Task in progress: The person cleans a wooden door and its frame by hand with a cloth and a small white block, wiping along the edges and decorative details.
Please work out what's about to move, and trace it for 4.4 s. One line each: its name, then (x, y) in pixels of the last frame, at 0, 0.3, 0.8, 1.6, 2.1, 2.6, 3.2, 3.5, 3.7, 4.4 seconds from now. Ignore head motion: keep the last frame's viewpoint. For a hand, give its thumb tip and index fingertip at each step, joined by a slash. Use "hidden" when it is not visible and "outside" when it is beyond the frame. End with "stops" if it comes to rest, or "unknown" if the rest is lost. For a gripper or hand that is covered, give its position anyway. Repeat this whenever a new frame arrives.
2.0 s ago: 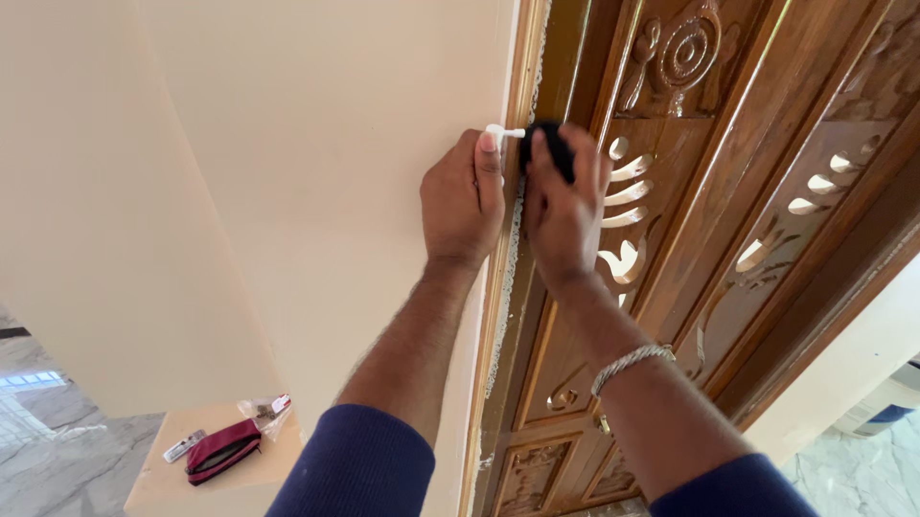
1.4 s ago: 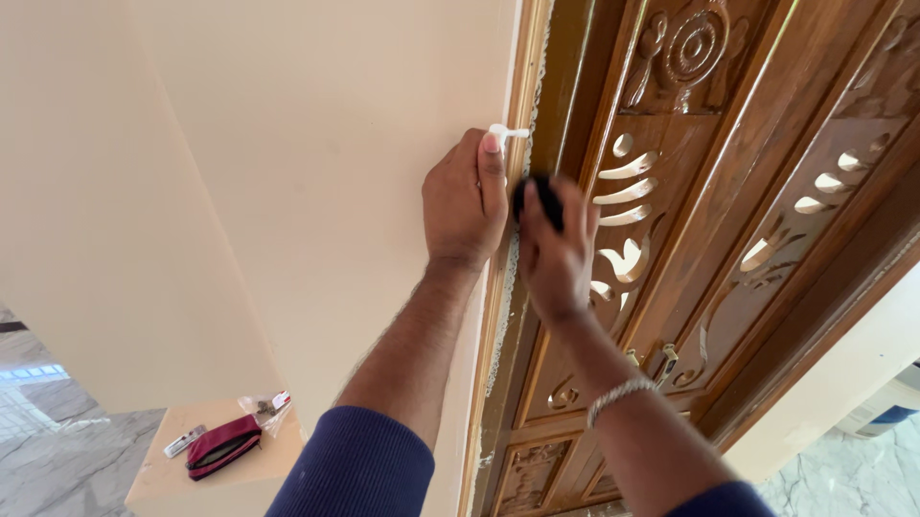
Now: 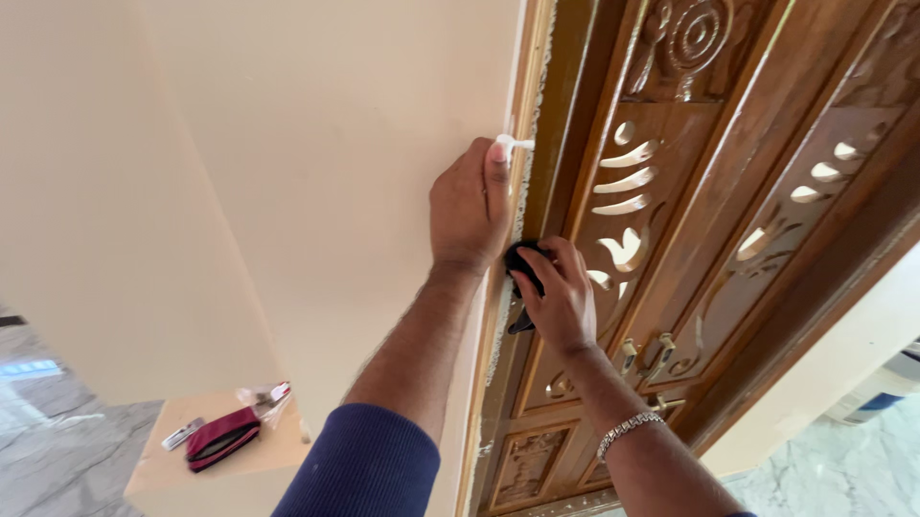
black cloth: (526, 267) (533, 217) (555, 298) (616, 280) (640, 268) (666, 227) (578, 176) (527, 274) (536, 248) (537, 265)
small white spray bottle: (503, 146) (504, 147) (534, 178) (591, 229) (626, 218) (657, 101) (520, 143) (488, 208) (496, 237) (491, 255)
left hand: (493, 145)/(502, 165) (496, 146)/(502, 165) (528, 170)/(529, 177) (621, 225)/(589, 245) (658, 215)/(621, 251) (713, 66)/(652, 119) (548, 100)/(541, 166) (511, 178)/(499, 230) (512, 213)/(511, 248) (510, 229)/(514, 262)
right hand: (520, 267)/(527, 246) (527, 229)/(526, 212) (565, 278)/(566, 265) (638, 266)/(629, 237) (668, 252)/(657, 223) (693, 210)/(681, 179) (567, 189)/(581, 162) (522, 286)/(527, 267) (534, 255)/(538, 237) (528, 276)/(531, 260)

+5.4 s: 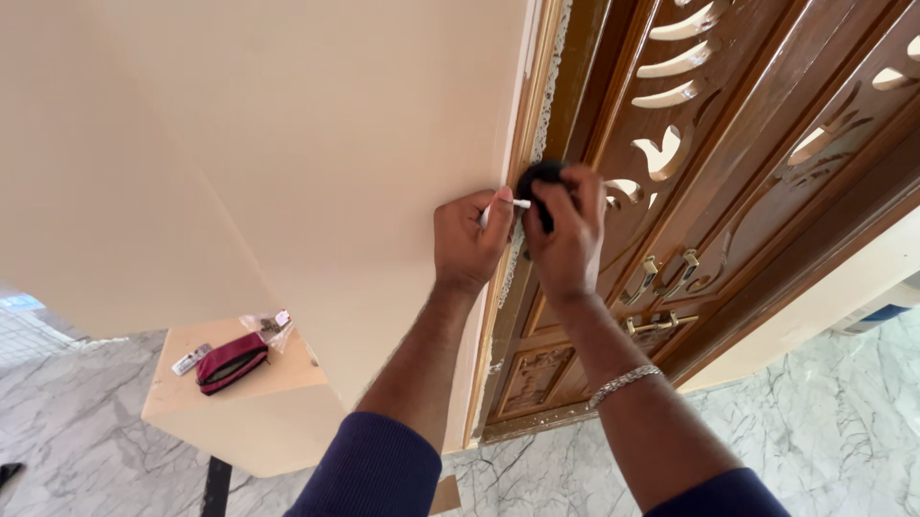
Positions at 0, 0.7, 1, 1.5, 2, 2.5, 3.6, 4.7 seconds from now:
black cloth: (540, 190) (517, 258) (529, 218) (522, 264) (520, 287) (517, 290) (611, 284) (889, 257)
small white spray bottle: (486, 215) (475, 214) (477, 213) (480, 217) (489, 220) (489, 222) (565, 240) outside
left hand: (507, 189)/(515, 216) (497, 185)/(502, 226) (498, 186)/(506, 210) (501, 188)/(506, 224) (513, 195)/(503, 225) (512, 197)/(506, 229) (593, 213)/(591, 252) outside/(900, 232)
right hand: (532, 210)/(538, 192) (518, 268)/(518, 253) (520, 234)/(526, 219) (517, 268)/(522, 254) (516, 292)/(521, 281) (515, 301)/(519, 287) (626, 263)/(620, 249) outside

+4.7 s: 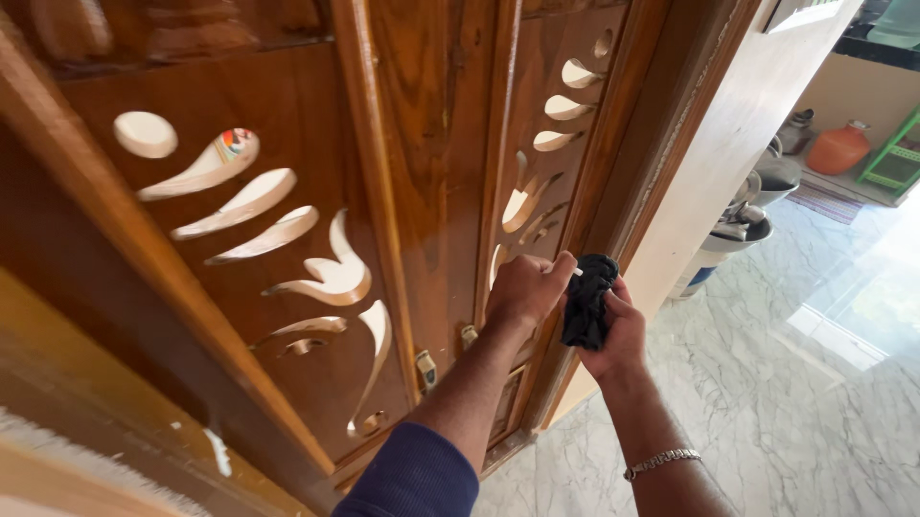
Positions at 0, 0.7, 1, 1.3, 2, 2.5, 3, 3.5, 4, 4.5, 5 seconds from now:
black cloth: (588, 300) (619, 267) (616, 268) (616, 253) (611, 279) (622, 263) (633, 230) (630, 190) (628, 181) (622, 186) (621, 192)
small white spray bottle: (569, 270) (600, 233) (594, 235) (591, 230) (587, 269) (600, 258) (586, 234) (602, 186) (599, 187) (593, 185) (592, 195)
left hand: (569, 256)/(561, 297) (608, 221)/(603, 257) (605, 228)/(597, 261) (604, 221)/(591, 254) (598, 264)/(592, 288) (612, 253)/(607, 274) (596, 225)/(593, 245) (617, 181)/(602, 176) (610, 181)/(607, 195) (606, 177)/(596, 184) (604, 190)/(598, 195)
right hand: (610, 293)/(604, 268) (637, 258)/(627, 236) (635, 261)/(627, 239) (634, 248)/(631, 224) (626, 278)/(623, 255) (636, 260)/(634, 240) (631, 237)/(629, 228) (627, 211)/(624, 200) (629, 198)/(625, 190) (617, 202)/(617, 191) (620, 206)/(615, 192)

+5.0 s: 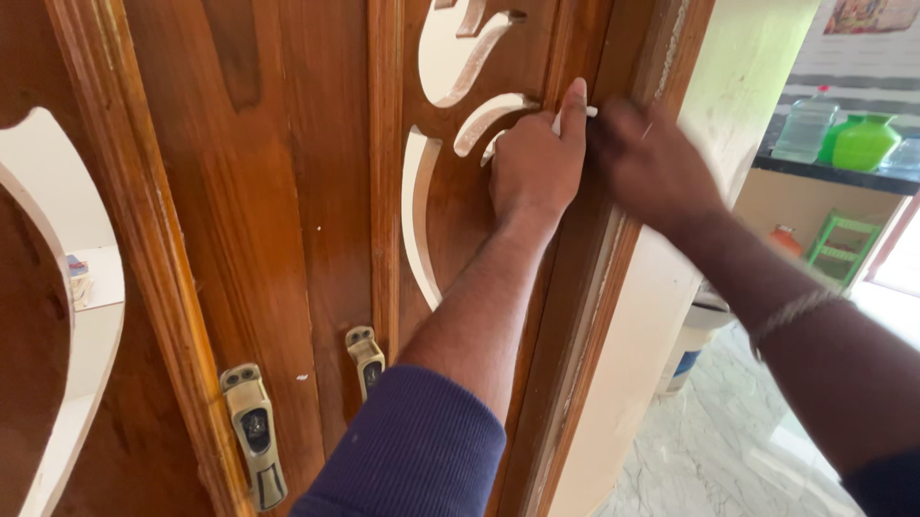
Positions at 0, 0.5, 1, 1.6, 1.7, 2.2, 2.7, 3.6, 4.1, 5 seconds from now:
black cloth: (604, 132) (606, 132) (607, 104) (600, 86) (598, 132) (597, 154) (598, 112) (589, 169) (599, 73) (624, 64)
small white spray bottle: (558, 124) (559, 123) (558, 128) (556, 120) (560, 121) (563, 121) (556, 107) (551, 108) (550, 109) (575, 45)
left hand: (579, 88)/(567, 138) (580, 88)/(568, 142) (579, 87)/(566, 143) (574, 85)/(568, 141) (577, 88)/(572, 138) (587, 83)/(567, 137) (576, 76)/(565, 134) (568, 76)/(557, 129) (569, 76)/(559, 131) (597, 4)/(587, 76)
right hand: (606, 156)/(594, 135) (599, 163)/(594, 136) (599, 128)/(609, 116) (589, 105)/(606, 104) (586, 161)/(590, 129) (579, 175)/(589, 161) (589, 130)/(603, 124) (596, 188)/(604, 158) (605, 114)/(614, 69) (606, 104)/(609, 66)

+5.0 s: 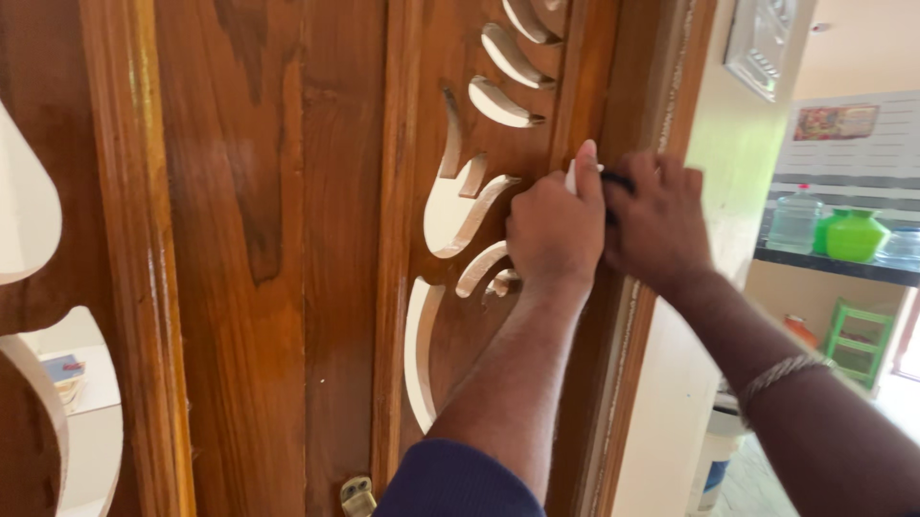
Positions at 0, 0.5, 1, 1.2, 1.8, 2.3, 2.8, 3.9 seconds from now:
black cloth: (617, 190) (634, 187) (664, 183) (663, 187) (665, 188) (662, 189) (661, 184) (636, 205)
small white spray bottle: (572, 178) (571, 186) (597, 163) (608, 170) (629, 164) (628, 158) (625, 158) (593, 197)
left hand: (590, 148)/(584, 202) (592, 153)/(586, 214) (618, 147)/(603, 207) (632, 153)/(611, 200) (656, 152)/(625, 188) (656, 146)/(621, 193) (652, 139)/(626, 196) (612, 170)/(605, 210)
right hand: (604, 224)/(603, 191) (639, 188)/(631, 162) (679, 182)/(660, 170) (677, 185)/(658, 172) (673, 185)/(656, 172) (670, 188)/(656, 174) (664, 183)/(653, 164) (646, 217)/(653, 191)

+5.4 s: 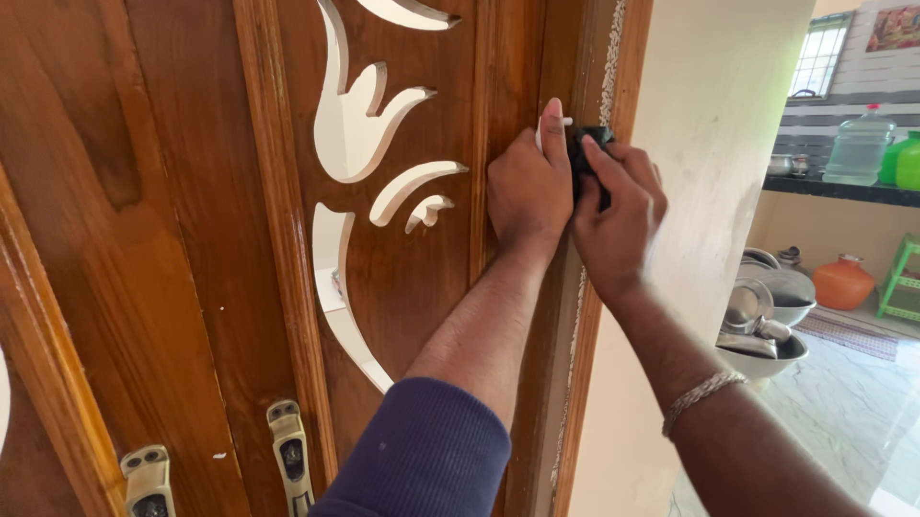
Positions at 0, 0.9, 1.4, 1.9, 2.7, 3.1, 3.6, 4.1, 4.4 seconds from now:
black cloth: (589, 158) (593, 184) (591, 161) (586, 190) (586, 262) (589, 264) (589, 276) (584, 311) (588, 259)
small white spray bottle: (539, 136) (542, 149) (538, 158) (539, 175) (540, 213) (542, 229) (541, 235) (542, 240) (542, 267)
left hand: (554, 108)/(557, 154) (552, 115)/(560, 160) (550, 124)/(560, 165) (551, 143)/(562, 180) (552, 182)/(557, 211) (555, 201)/(559, 234) (552, 209)/(559, 237) (551, 215)/(561, 233) (548, 243)/(557, 261)
right hand: (596, 172)/(589, 133) (594, 203)/(591, 166) (603, 184)/(593, 143) (602, 209)/(590, 170) (594, 280)/(582, 242) (593, 293)/(583, 250) (581, 306)/(575, 267) (575, 322)/(575, 296) (587, 261)/(595, 238)

